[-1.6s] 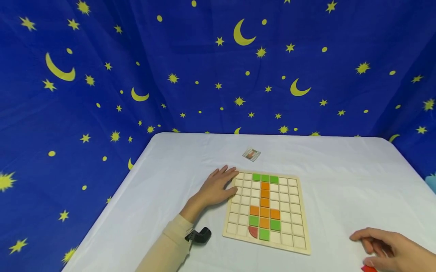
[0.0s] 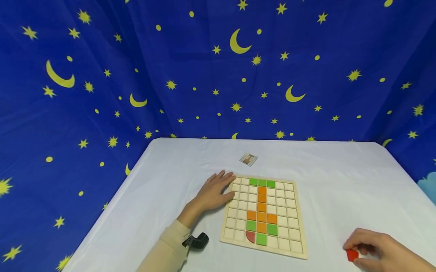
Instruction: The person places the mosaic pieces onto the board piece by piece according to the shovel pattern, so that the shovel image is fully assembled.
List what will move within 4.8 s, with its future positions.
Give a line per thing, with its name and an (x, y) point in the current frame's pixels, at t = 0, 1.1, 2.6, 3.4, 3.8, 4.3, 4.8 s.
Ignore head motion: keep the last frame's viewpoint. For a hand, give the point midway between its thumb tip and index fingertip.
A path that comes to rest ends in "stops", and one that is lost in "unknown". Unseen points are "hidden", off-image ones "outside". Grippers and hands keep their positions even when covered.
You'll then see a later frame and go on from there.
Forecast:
red mosaic piece: (352, 255) (323, 242) (289, 235) (276, 235) (273, 239) stops
right hand: (347, 257) (319, 244) (284, 237) (270, 237) (267, 241) stops

